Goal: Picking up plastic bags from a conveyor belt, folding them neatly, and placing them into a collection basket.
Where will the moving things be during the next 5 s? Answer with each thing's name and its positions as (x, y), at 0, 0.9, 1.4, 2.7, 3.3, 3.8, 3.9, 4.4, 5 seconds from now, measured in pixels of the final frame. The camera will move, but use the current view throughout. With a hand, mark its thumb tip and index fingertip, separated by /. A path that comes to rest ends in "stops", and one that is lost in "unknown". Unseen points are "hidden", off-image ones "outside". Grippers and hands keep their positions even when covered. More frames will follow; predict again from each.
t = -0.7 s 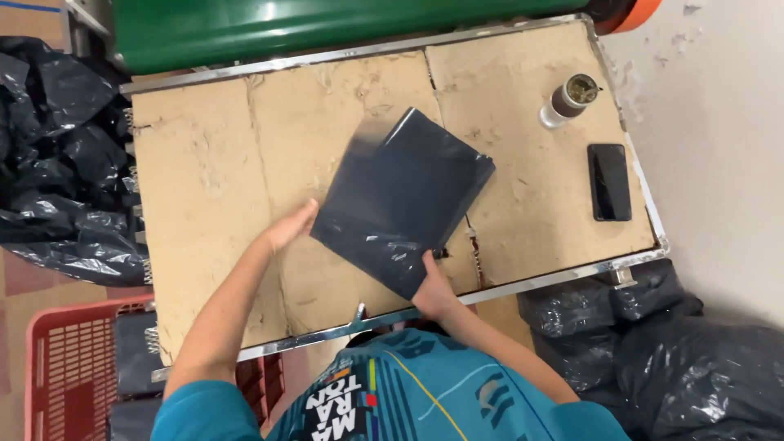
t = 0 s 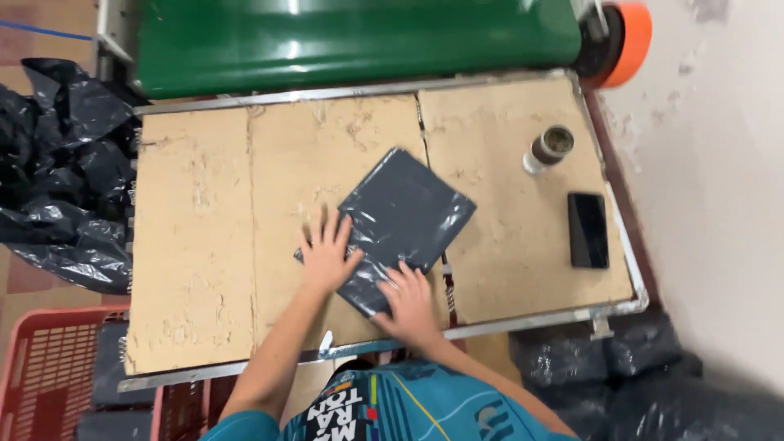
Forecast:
folded black plastic bag: (392, 233) (350, 241) outside hidden hidden hidden hidden hidden hidden
mate cup with metal straw: (549, 148) (549, 148) (549, 148) (549, 148) (554, 145) (555, 168) (557, 194) (494, 373) (452, 374)
left hand: (359, 251)/(348, 217) (274, 295)/(260, 291) outside (271, 308)/(258, 281) (371, 269)/(345, 243) (369, 273)/(347, 246) (373, 270)/(349, 243) (366, 280)/(346, 250) (365, 281)/(346, 254)
right hand: (370, 313)/(378, 282) (368, 290)/(379, 253) (53, 425)/(8, 408) (397, 296)/(398, 285) (535, 153)/(566, 133) (529, 179)/(564, 151) (532, 213)/(562, 169) (480, 402)/(479, 316) (406, 425)/(453, 316)

